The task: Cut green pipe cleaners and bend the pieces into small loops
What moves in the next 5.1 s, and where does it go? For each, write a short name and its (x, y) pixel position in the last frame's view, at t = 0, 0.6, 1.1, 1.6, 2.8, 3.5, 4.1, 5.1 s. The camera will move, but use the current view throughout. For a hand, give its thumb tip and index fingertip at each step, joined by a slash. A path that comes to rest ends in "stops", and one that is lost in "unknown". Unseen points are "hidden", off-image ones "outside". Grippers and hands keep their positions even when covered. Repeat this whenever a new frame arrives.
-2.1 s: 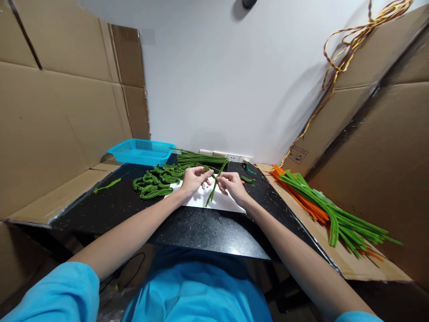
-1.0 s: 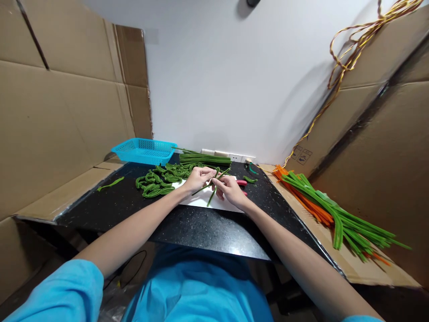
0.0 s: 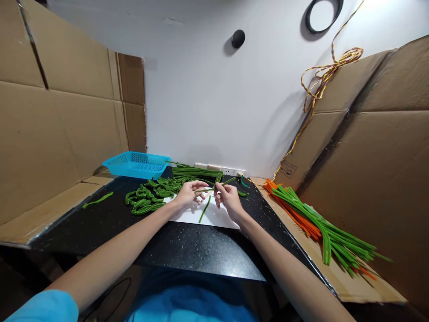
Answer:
left hand: (210, 188)/(209, 186) (210, 186)/(209, 188) (213, 189)/(212, 192) (213, 190)/(212, 197) (210, 188)/(208, 189) (211, 194)/(208, 200) (208, 201)/(209, 208) (214, 193)/(208, 199)
right hand: (216, 182)/(216, 193) (207, 191)/(209, 201) (204, 198)/(209, 208) (208, 192)/(216, 205) (208, 189)/(208, 190) (209, 193)/(207, 194) (207, 197)/(206, 198) (215, 185)/(215, 185)

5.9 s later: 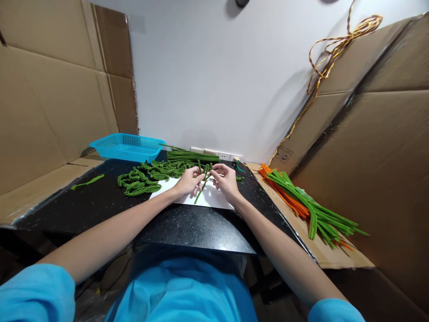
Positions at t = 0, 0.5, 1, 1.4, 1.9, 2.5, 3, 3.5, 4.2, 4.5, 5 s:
left hand: (209, 174)/(205, 176) (205, 176)/(204, 177) (204, 174)/(203, 176) (204, 175)/(204, 178) (207, 177)/(204, 180) (207, 176)/(205, 181) (208, 174)/(204, 179) (209, 176)/(204, 180) (212, 180)/(205, 185) (211, 175)/(207, 179) (206, 169)/(203, 170)
right hand: (209, 170)/(212, 169) (206, 174)/(208, 174) (204, 177)/(206, 176) (203, 177)/(206, 176) (207, 177)/(204, 175) (207, 175)/(203, 173) (207, 173)/(207, 172) (206, 174)/(206, 171) (207, 176)/(204, 175) (206, 170)/(206, 175) (209, 168)/(210, 173)

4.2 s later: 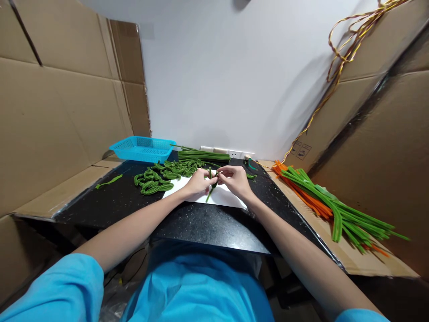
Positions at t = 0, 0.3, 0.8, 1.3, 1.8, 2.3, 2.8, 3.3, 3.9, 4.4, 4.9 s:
left hand: (223, 178)/(216, 184) (222, 173)/(218, 178) (217, 167)/(214, 169) (220, 169)/(216, 173) (222, 173)/(221, 174) (222, 172)/(218, 172) (224, 176)/(224, 176) (224, 182)/(223, 186) (220, 175)/(216, 182) (219, 172)/(216, 174) (222, 173)/(218, 173)
right hand: (219, 174)/(215, 173) (217, 168)/(217, 173) (220, 167)/(221, 171) (218, 170)/(217, 170) (221, 168)/(221, 169) (222, 169)/(220, 167) (222, 171)/(220, 171) (223, 171)/(219, 172) (224, 174)/(221, 173) (219, 173)/(219, 173) (221, 169)/(218, 169)

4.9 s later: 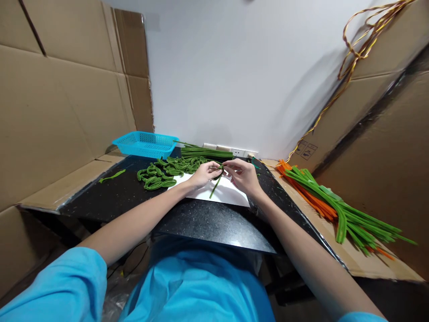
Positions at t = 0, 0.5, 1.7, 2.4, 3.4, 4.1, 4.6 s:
right hand: (225, 167)/(222, 167) (226, 169)/(225, 171) (224, 173)/(221, 173) (226, 173)/(220, 172) (224, 171)/(220, 173) (222, 171)/(222, 178) (221, 169)/(223, 178)

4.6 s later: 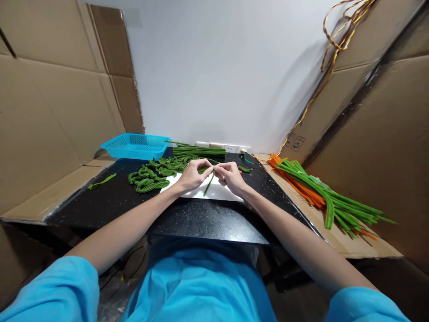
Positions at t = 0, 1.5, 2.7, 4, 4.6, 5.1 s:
left hand: (215, 169)/(213, 172) (215, 167)/(213, 171) (211, 170)/(213, 171) (217, 165)/(211, 170) (211, 156)/(210, 165) (218, 164)/(215, 169)
right hand: (213, 167)/(215, 175) (213, 167)/(216, 174) (212, 166)/(217, 172) (217, 165)/(217, 172) (218, 161)/(221, 168) (215, 164)/(218, 172)

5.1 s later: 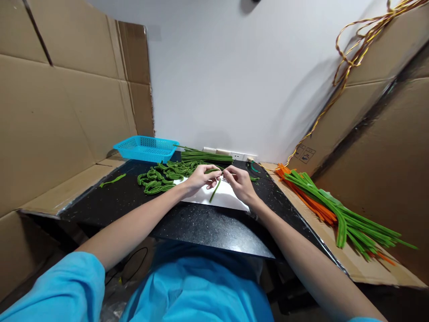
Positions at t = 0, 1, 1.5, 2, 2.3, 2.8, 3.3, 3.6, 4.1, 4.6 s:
left hand: (221, 172)/(217, 176) (218, 171)/(214, 180) (218, 171)/(212, 180) (219, 167)/(215, 173) (217, 168)/(211, 170) (219, 174)/(213, 176) (218, 172)/(213, 175) (219, 171)/(213, 172) (216, 170)/(212, 174) (217, 173)/(215, 167)

